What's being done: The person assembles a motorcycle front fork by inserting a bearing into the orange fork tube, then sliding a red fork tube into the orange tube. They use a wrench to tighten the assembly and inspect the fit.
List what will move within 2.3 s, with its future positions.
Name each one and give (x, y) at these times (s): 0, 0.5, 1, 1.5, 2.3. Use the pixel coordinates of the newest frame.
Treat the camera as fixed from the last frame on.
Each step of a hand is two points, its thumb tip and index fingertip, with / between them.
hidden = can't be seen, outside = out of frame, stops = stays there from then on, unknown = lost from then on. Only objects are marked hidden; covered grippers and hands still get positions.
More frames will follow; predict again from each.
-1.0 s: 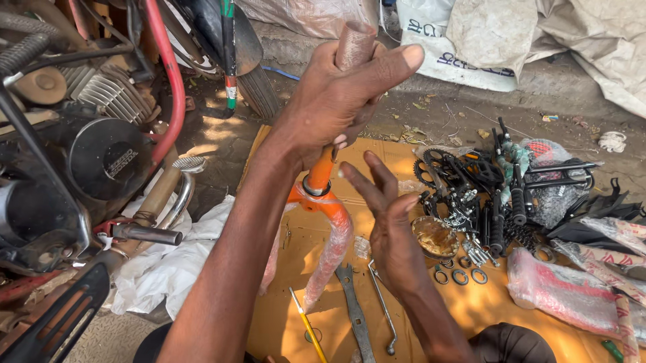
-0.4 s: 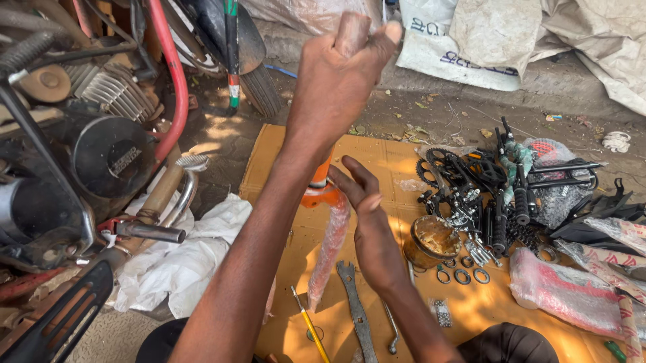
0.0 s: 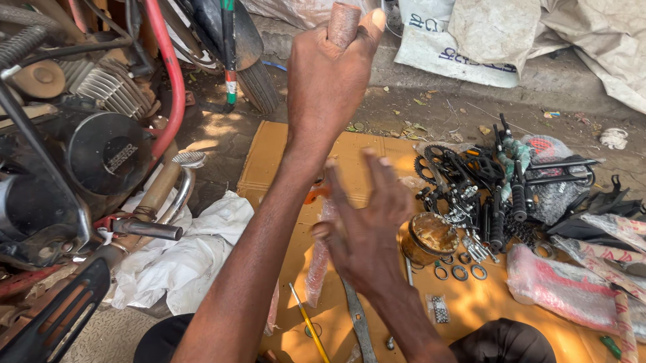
left hand: (374, 20)/(361, 63) (381, 29)/(370, 68) (379, 33)/(369, 61) (376, 31)/(362, 58) (364, 34)/(352, 52)
right hand: (310, 227)/(331, 173) (437, 194)/(339, 170) (353, 193)/(345, 140) (375, 207)/(342, 171) (398, 205)/(326, 175)

